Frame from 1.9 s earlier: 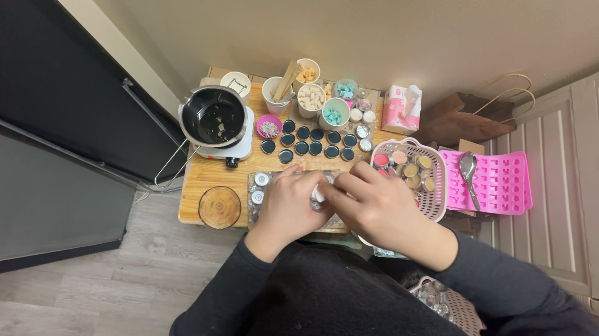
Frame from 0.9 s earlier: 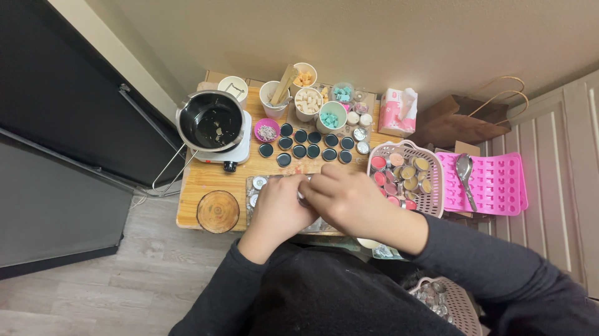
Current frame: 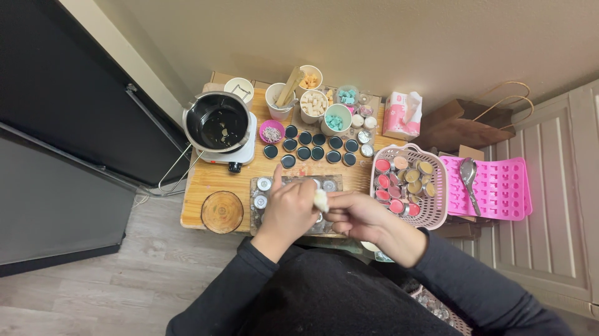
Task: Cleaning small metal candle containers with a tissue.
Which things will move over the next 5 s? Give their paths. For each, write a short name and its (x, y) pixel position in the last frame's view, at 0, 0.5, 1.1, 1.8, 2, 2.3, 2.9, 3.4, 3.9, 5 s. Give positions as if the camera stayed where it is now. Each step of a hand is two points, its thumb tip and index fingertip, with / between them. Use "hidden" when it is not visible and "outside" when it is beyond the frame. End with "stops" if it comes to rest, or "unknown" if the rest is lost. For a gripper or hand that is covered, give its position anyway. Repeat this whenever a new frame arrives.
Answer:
small clear round candle container: hidden (314, 191) (323, 188) (327, 192) (326, 193) (326, 192) (323, 194) (318, 192) (322, 193) (323, 192)
crumpled red-stained tissue: (321, 200) (342, 185) (343, 191) (340, 197) (338, 196) (337, 194) (334, 199) (344, 192) (333, 193) (335, 193)
left hand: (319, 200)/(313, 190) (334, 192)/(308, 176) (308, 175)/(334, 187) (320, 185)/(330, 185) (325, 186)/(330, 186) (324, 187)/(325, 185) (322, 188)/(321, 186) (307, 180)/(325, 188) (320, 189)/(324, 184) (319, 188)/(326, 183)
right hand: (325, 199)/(321, 202) (349, 186)/(338, 185) (348, 192)/(351, 184) (343, 192)/(345, 189) (343, 193)/(340, 191) (341, 191)/(336, 190) (338, 194)/(331, 195) (352, 190)/(346, 188) (340, 190)/(333, 188) (342, 192)/(335, 188)

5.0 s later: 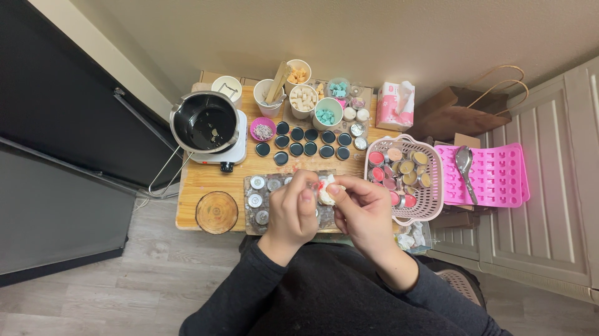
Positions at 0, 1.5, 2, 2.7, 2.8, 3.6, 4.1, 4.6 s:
small clear round candle container: (314, 190) (324, 201) (316, 191) (317, 193) (319, 194) (316, 193) stops
crumpled red-stained tissue: (327, 190) (349, 184) (342, 198) (354, 177) (348, 179) (365, 181) (335, 191) (331, 196)
left hand: (309, 187)/(317, 181) (337, 225)/(326, 187) (333, 217)/(312, 173) (333, 218)/(326, 173) (332, 216)/(327, 174) (332, 218)/(319, 176) (323, 202)/(319, 169) (321, 206)/(319, 174)
right hand: (334, 189)/(327, 186) (357, 180)/(344, 180) (350, 194)/(337, 193) (360, 171)/(349, 173) (353, 175)/(342, 174) (368, 177)/(358, 181) (343, 187)/(332, 187) (340, 190)/(326, 190)

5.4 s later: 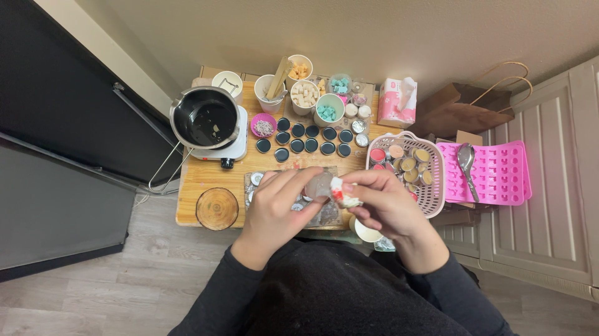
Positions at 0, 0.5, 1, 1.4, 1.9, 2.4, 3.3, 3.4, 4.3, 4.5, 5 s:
small clear round candle container: (318, 187) (314, 184) (278, 188) (270, 192) (272, 194) (273, 193) hidden hidden hidden hidden hidden
crumpled red-stained tissue: (343, 193) (371, 184) (381, 190) (379, 190) (392, 192) (463, 220) hidden hidden hidden hidden hidden
clean white tissue: (408, 91) (408, 91) (408, 91) (408, 91) (408, 91) (408, 91) (408, 91) (408, 91) (401, 84) (413, 72) (446, 30)
left hand: (323, 199)/(319, 169) (324, 198)/(315, 169) (286, 198)/(276, 179) (279, 197)/(263, 184) (280, 200)/(264, 184) (281, 201)/(269, 185) (316, 184)/(309, 168) (331, 180)/(326, 165) (408, 120)/(403, 104) (408, 120)/(402, 104) (414, 116)/(409, 102)
right hand: (350, 187)/(338, 186) (377, 180)/(365, 176) (387, 189)/(377, 183) (386, 189)/(375, 184) (399, 190)/(389, 188) (472, 221)/(462, 216) (441, 231)/(439, 228) (462, 216)/(462, 212) (404, 85)/(400, 86) (416, 75)/(414, 75) (457, 47)/(458, 39)

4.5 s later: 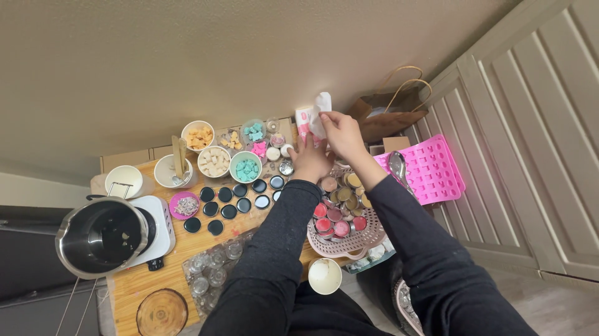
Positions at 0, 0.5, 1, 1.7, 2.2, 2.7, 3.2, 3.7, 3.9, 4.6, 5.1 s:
clean white tissue: (320, 112) (324, 85) (286, 178) (213, 301) (224, 326) (273, 300) (292, 301) (249, 325) (236, 335) outside outside
small clear round candle container: hidden hidden hidden hidden hidden hidden hidden (230, 325) (221, 332) outside outside
left hand: (335, 155)/(325, 138) (337, 154)/(329, 137) (193, 211)/(255, 188) (206, 297)/(223, 280) (208, 306)/(220, 293) (228, 297)/(230, 291) (246, 281)/(239, 279) (232, 314)/(216, 321) (226, 320)/(211, 327) (225, 327)/outside outside
right hand: (324, 116)/(323, 112) (341, 99)/(341, 89) (337, 176)/(339, 161) (234, 327)/(243, 286) (257, 303)/(251, 290) (286, 291)/(282, 283) (305, 294)/(300, 285) (254, 322)/(253, 308) (257, 324)/(242, 313) outside/(232, 334) outside

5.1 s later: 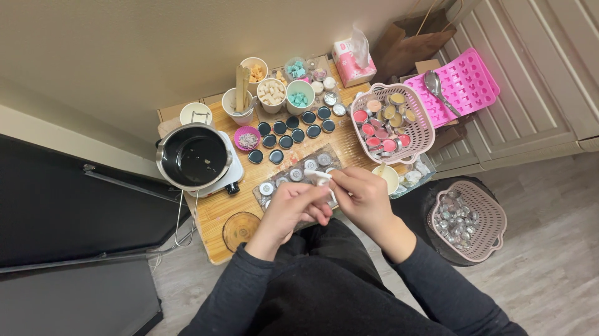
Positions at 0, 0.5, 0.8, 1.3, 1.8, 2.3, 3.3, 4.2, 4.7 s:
clean white tissue: (321, 181) (318, 173) (327, 182) (322, 173) (328, 207) (319, 171) (317, 170) (311, 170) (314, 203)
left hand: (318, 182)/(328, 198) (320, 179)/(316, 190) (328, 183)/(315, 184) (319, 176)/(317, 185) (325, 184)/(314, 185) (319, 176)/(316, 181) (313, 174)/(311, 181) (310, 170)/(307, 181) (311, 188)/(302, 178)
right hand: (333, 182)/(331, 175) (327, 184)/(324, 178) (326, 187)/(327, 199) (327, 186)/(326, 177) (322, 192)/(324, 206) (322, 184)/(325, 183) (320, 183)/(324, 182) (312, 179)/(317, 180) (309, 189)/(312, 199)

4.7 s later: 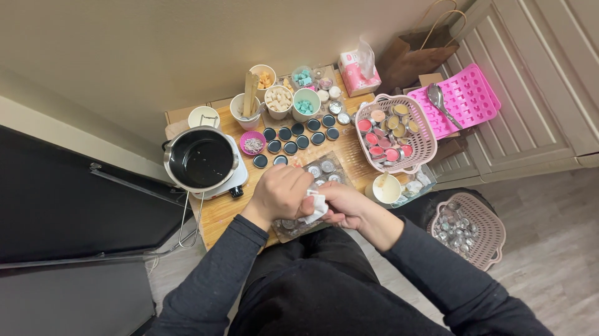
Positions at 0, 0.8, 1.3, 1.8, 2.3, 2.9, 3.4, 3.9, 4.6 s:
clean white tissue: (315, 207) (318, 198) (340, 183) (371, 178) (386, 175) (393, 176) (393, 178) (355, 185) (361, 193)
small clear round candle container: hidden hidden (302, 185) (309, 197) (305, 198) hidden hidden (306, 211) hidden
small clear round candle container: hidden hidden (323, 188) (323, 188) (323, 188) (323, 188) (319, 188) (340, 199) (344, 198)
left hand: (316, 191)/(307, 182) (308, 201)/(314, 184) (313, 195)/(303, 167) (318, 205)/(309, 188) (316, 203)/(301, 189) (329, 188)/(309, 190) (327, 189)/(308, 184) (352, 204)/(341, 183) (362, 209)/(349, 180)
right hand: (312, 193)/(314, 203) (315, 191)/(332, 199) (341, 177)/(352, 189) (374, 170)/(377, 183) (388, 169)/(386, 180) (398, 169)/(393, 181) (395, 171)/(392, 184) (355, 183)/(368, 192) (365, 189)/(361, 190)

